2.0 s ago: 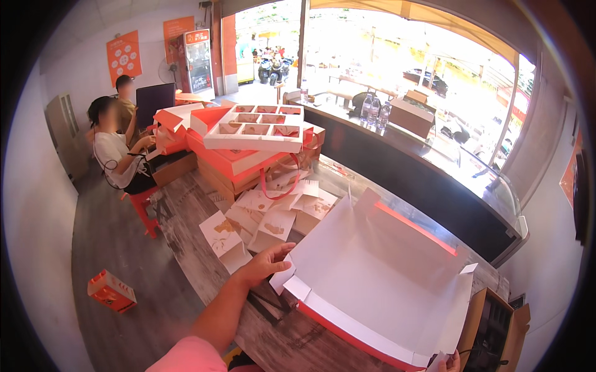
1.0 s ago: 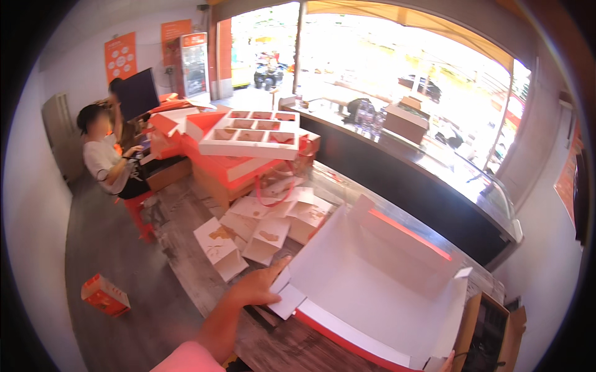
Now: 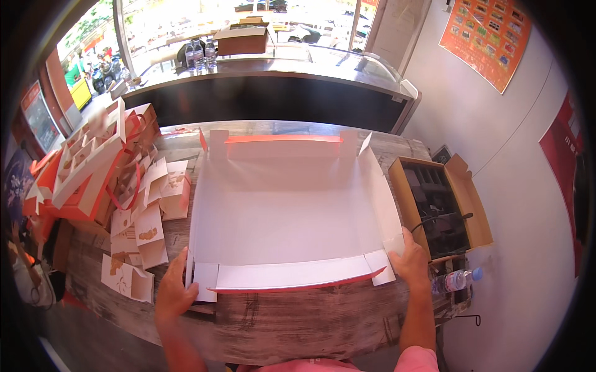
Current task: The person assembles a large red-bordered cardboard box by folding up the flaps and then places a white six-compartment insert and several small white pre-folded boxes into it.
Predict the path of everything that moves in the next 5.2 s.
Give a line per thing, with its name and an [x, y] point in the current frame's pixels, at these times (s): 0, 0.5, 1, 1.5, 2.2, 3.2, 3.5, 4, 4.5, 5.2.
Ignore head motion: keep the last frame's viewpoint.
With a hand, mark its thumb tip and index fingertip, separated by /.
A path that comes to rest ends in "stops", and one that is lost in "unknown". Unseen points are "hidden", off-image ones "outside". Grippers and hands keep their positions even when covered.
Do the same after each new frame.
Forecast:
large red-bordered cardboard box: [291, 212] [274, 202] [279, 201] [275, 205] [269, 210] [271, 203] [272, 201] [268, 203] stops
left hand: [194, 286]/[185, 249] [209, 281]/[201, 244] [222, 279]/[211, 243] [230, 283]/[215, 246] [233, 299]/[221, 247] [222, 281]/[214, 256] [225, 279]/[213, 253] [221, 279]/[210, 255] [217, 274]/[209, 260] [217, 273]/[209, 261]
right hand: [393, 251]/[403, 226] [385, 246]/[386, 222] [381, 255]/[383, 225] [375, 262]/[380, 225] [376, 271]/[371, 241] [383, 261]/[387, 257] [382, 262]/[386, 259] [381, 261]/[383, 257] [379, 263]/[385, 259] [385, 268]/[392, 263]

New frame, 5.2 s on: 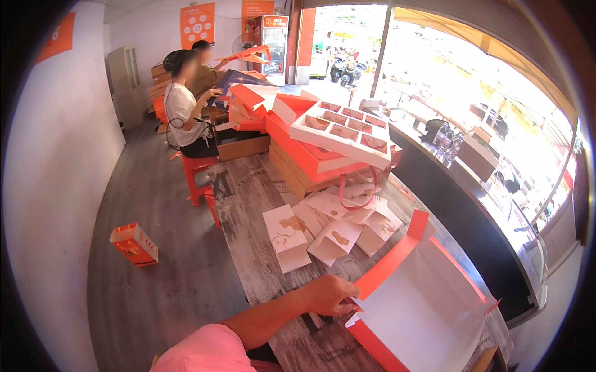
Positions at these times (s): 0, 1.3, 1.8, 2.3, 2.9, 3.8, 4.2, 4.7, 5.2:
large red-bordered cardboard box: [421, 305] [418, 324] [425, 324] [426, 319] [417, 313] [411, 320] [412, 318] [414, 322] [416, 329]
left hand: [351, 309]/[355, 297] [340, 299]/[344, 286] [343, 299]/[349, 296] [348, 300]/[360, 290] [357, 294]/[367, 282] [339, 322]/[353, 296] [338, 324]/[350, 298] [341, 325]/[354, 309] [329, 327]/[358, 308]
right hand: outside outside outside outside outside/[438, 364] outside outside outside outside

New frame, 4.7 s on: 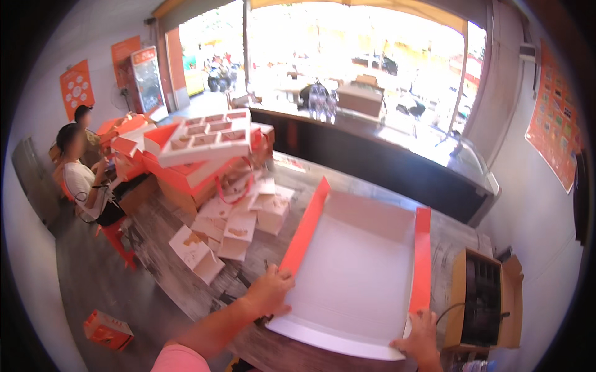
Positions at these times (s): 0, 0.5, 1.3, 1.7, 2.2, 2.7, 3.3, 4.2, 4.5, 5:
large red-bordered cardboard box: [354, 272] [357, 277] [349, 274] [351, 275] [345, 272] [347, 269] [346, 267] [348, 258] [353, 259] [349, 261]
left hand: [287, 308]/[288, 288] [272, 314]/[288, 286] [252, 314]/[288, 293] [258, 314]/[282, 296] [261, 313]/[278, 293] [265, 309]/[274, 299] [262, 294]/[271, 291] [290, 284]/[293, 277] [294, 288]/[308, 285] [290, 286]/[298, 281]
right hand: [392, 346]/[411, 317] [391, 351]/[409, 318] [403, 340]/[405, 318] [381, 339]/[399, 314] [379, 341]/[395, 314] [378, 341]/[395, 316] [376, 341]/[394, 317] [402, 317]/[406, 308] [402, 312]/[404, 307] [402, 311]/[397, 299]

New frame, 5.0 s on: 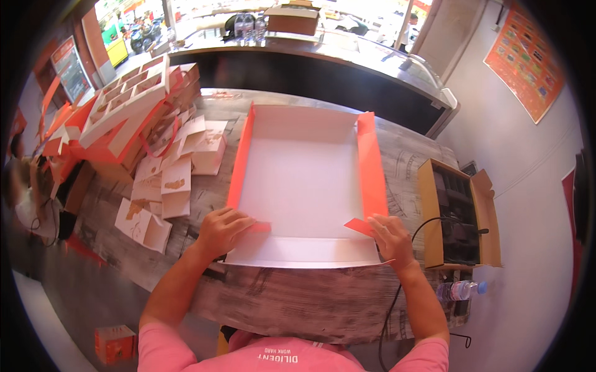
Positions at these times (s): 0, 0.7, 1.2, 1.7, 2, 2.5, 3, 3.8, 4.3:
large red-bordered cardboard box: [305, 184] [308, 190] [304, 180] [303, 173] [304, 170] [302, 170] [307, 176] [319, 178] [335, 180]
left hand: [247, 227]/[254, 220] [240, 232]/[248, 228] [238, 233]/[248, 228] [237, 229]/[231, 210] [241, 223]/[235, 206] [251, 233]/[241, 218] [269, 243]/[255, 225] [266, 220]/[263, 195] [324, 264]/[325, 243]
right hand: [377, 233]/[369, 221] [384, 259]/[370, 235] [379, 254]/[375, 241] [378, 239]/[386, 218] [377, 237]/[388, 215] [371, 239]/[380, 220] [366, 241]/[372, 228] [369, 264]/[372, 242] [335, 288]/[334, 276]

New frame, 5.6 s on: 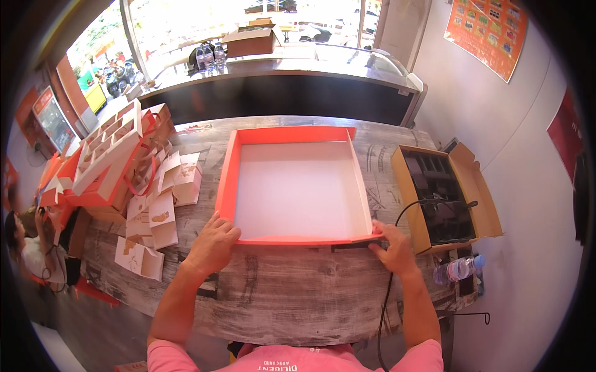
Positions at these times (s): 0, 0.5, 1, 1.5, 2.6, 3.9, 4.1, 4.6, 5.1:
large red-bordered cardboard box: [296, 188] [300, 185] [282, 187] [286, 187] [286, 203] [285, 195] [286, 195] [283, 206] [287, 204]
left hand: [229, 241]/[234, 238] [271, 238]/[277, 224] [280, 276]/[279, 249] [269, 278]/[273, 255] [249, 255]/[242, 245] [255, 262]/[247, 232] [255, 263]/[247, 229] [244, 264]/[247, 231] [223, 259]/[244, 233]
right hand: [372, 246]/[376, 220] [334, 272]/[339, 242] [323, 246]/[315, 225] [339, 230]/[336, 227] [327, 284]/[313, 275] [359, 222]/[362, 212] [358, 219]/[364, 213] [364, 229]/[360, 226] [375, 255]/[360, 230]

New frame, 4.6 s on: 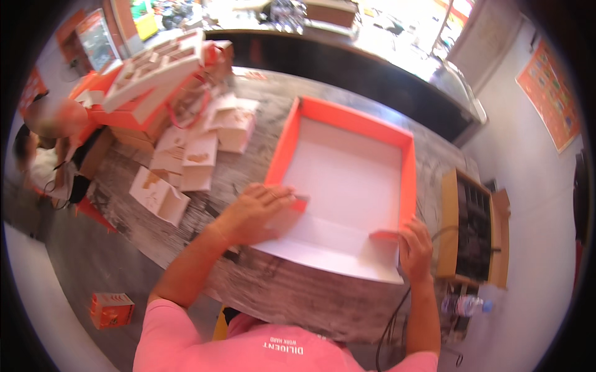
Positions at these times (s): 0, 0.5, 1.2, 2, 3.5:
large red-bordered cardboard box: [340, 186] [346, 185] [351, 164] [351, 161] [338, 213]
left hand: [278, 231]/[296, 200] [257, 220]/[291, 200] [277, 202]/[281, 187] [283, 192]/[286, 175] [308, 273]/[287, 256]
right hand: [405, 237]/[404, 233] [404, 266]/[403, 237] [404, 232]/[426, 213] [396, 233]/[403, 220] [375, 194]/[385, 168]

